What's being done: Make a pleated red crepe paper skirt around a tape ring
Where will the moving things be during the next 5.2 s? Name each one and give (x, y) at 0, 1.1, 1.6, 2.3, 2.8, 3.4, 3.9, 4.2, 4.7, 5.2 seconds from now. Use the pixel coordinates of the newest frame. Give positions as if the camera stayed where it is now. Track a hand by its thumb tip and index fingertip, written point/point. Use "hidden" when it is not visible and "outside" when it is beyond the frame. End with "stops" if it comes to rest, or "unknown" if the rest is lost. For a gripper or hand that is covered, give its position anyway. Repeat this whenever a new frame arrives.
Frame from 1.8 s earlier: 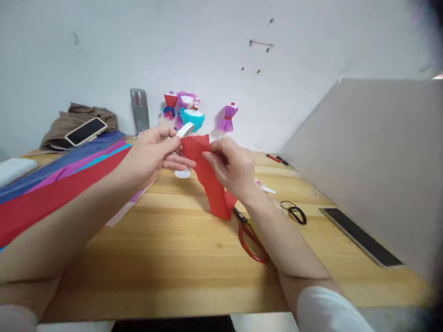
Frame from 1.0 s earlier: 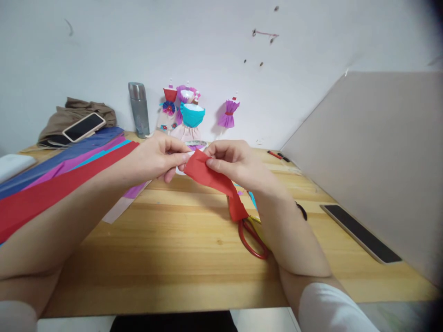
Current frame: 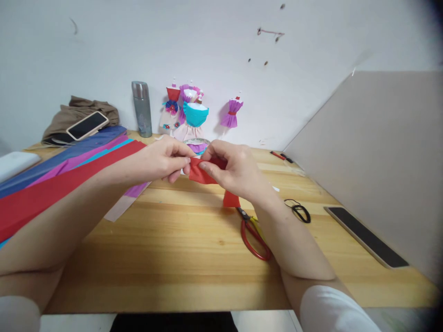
red crepe paper strip: (208, 176) (202, 173) (204, 177) (204, 174) (204, 175) (204, 172) (204, 171) (207, 172) (208, 176) (217, 174)
white tape ring: (197, 146) (189, 142) (188, 141) (188, 140) (189, 141) stops
left hand: (188, 165)/(191, 177) (192, 156)/(191, 165) (188, 156)/(184, 167) (188, 154)/(189, 164) (189, 156)/(189, 165) (189, 158)/(191, 167) (192, 157)/(193, 165) stops
right hand: (204, 164)/(208, 167) (200, 161)/(205, 164) (202, 164)/(205, 169) (200, 158)/(204, 166) (199, 159)/(204, 164) (200, 156)/(209, 161) (200, 156)/(211, 162) (206, 158)/(212, 161) (204, 164)/(207, 165) (205, 158)/(214, 158)

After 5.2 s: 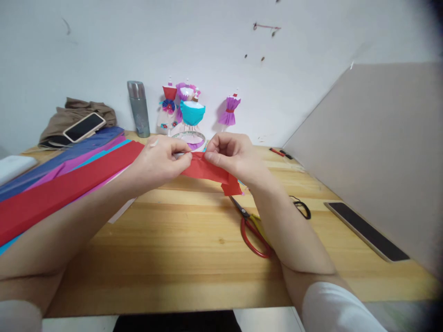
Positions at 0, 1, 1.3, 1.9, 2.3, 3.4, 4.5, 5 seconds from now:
red crepe paper strip: (215, 173) (208, 176) (206, 175) (213, 177) (220, 162) (219, 187) (217, 178) (215, 179)
white tape ring: (188, 142) (189, 143) (188, 143) (191, 140) (199, 126) (190, 155) (190, 148) (191, 149)
left hand: (188, 155)/(188, 165) (192, 157)/(192, 166) (191, 157)/(192, 165) (196, 158)/(198, 160) (198, 149)/(186, 151) (194, 162)/(188, 169) (185, 159)/(179, 171) (183, 160)/(179, 171)
right hand: (202, 157)/(211, 157) (199, 159)/(207, 161) (198, 158)/(206, 160) (199, 151)/(200, 152) (209, 137)/(212, 141) (197, 162)/(198, 162) (197, 162)/(212, 166) (198, 165)/(212, 164)

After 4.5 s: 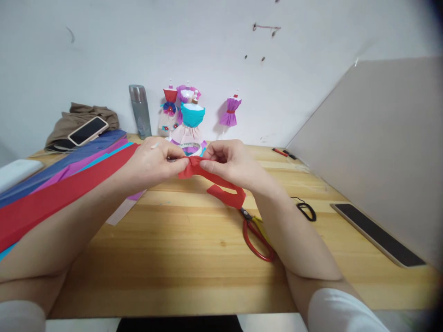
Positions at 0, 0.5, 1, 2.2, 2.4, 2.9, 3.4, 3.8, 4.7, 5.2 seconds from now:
red crepe paper strip: (217, 180) (215, 181) (213, 180) (214, 185) (212, 185) (208, 182) (208, 185) (207, 185) (209, 185) (211, 187)
left hand: (184, 161)/(179, 173) (183, 162)/(179, 173) (182, 164)/(178, 175) (193, 168)/(177, 180) (189, 168)/(168, 178) (185, 163)/(179, 179) (182, 164)/(175, 178) (183, 167)/(171, 180) (183, 166)/(174, 181) (185, 169)/(175, 181)
right hand: (197, 164)/(212, 168) (198, 167)/(212, 166) (197, 166)/(203, 165) (192, 167)/(197, 163) (191, 167)/(193, 163) (195, 164)/(197, 155) (195, 169)/(206, 171) (194, 169)/(202, 173) (194, 169)/(203, 170) (194, 172)/(196, 168)

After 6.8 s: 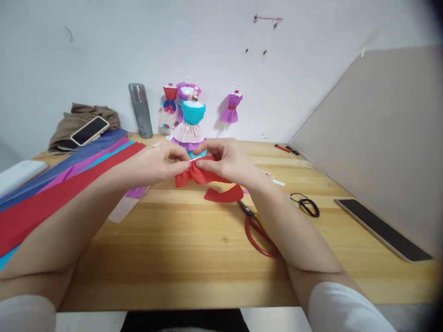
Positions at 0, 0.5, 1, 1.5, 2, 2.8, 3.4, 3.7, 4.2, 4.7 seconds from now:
white tape ring: (195, 154) (190, 149) (184, 144) (185, 142) (187, 143) (189, 146) (194, 147) (194, 149) (192, 152) (192, 153)
right hand: (195, 165)/(194, 159) (193, 162)/(209, 163) (193, 161)/(202, 167) (192, 160)/(195, 161) (195, 157)/(198, 161) (194, 156)/(203, 164) (198, 158)/(212, 163) (204, 160)/(209, 162) (205, 164)/(217, 164) (199, 166)/(207, 171)

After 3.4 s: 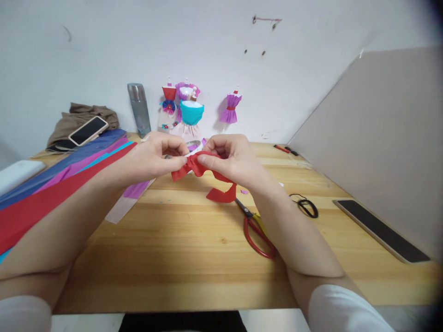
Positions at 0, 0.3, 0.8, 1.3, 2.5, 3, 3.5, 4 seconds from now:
red crepe paper strip: (209, 171) (208, 171) (207, 173) (205, 177) (201, 168) (201, 175) (195, 174) (198, 175)
white tape ring: (192, 147) (192, 149) (190, 152) (190, 153) (188, 147) (190, 156) (187, 152) (186, 151)
left hand: (189, 163)/(186, 168) (187, 164)/(185, 169) (185, 165)/(179, 171) (186, 165)/(181, 171) (187, 163)/(187, 171) (180, 164)/(183, 168) (179, 162)/(174, 169) (180, 162)/(175, 171)
right hand: (196, 158)/(210, 163) (202, 160)/(208, 162) (203, 164)/(215, 164) (197, 166)/(205, 171) (192, 159)/(204, 149) (187, 165)/(195, 160) (186, 164)/(186, 155) (194, 171)/(204, 168)

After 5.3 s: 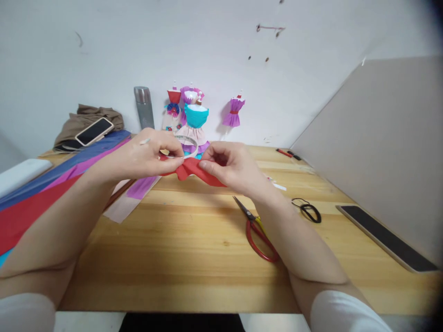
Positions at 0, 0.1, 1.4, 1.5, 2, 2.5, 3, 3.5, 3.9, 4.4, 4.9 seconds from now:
red crepe paper strip: (199, 172) (198, 172) (198, 173) (198, 173) (196, 176) (195, 174) (199, 177) (201, 181) (209, 186) (206, 202) (208, 204)
white tape ring: (185, 147) (184, 147) (191, 150) (191, 150) (195, 155) (192, 154) (190, 151) (190, 150) (189, 144) (187, 150) (189, 148)
left hand: (182, 160)/(177, 166) (183, 160)/(178, 166) (189, 161)/(184, 170) (189, 162)/(185, 171) (189, 162)/(183, 170) (189, 163)/(178, 171) (188, 164)/(183, 170) (189, 163)/(183, 170) (191, 160)/(182, 171) (193, 170)/(181, 178) (196, 167)/(185, 176)
right hand: (200, 165)/(210, 169) (199, 165)/(208, 170) (192, 160)/(203, 164) (192, 161)/(204, 163) (193, 164)/(198, 161) (193, 164)/(196, 157) (201, 170)/(211, 171) (195, 171)/(206, 176) (203, 158)/(201, 155) (201, 170)/(199, 171) (206, 169)/(203, 170)

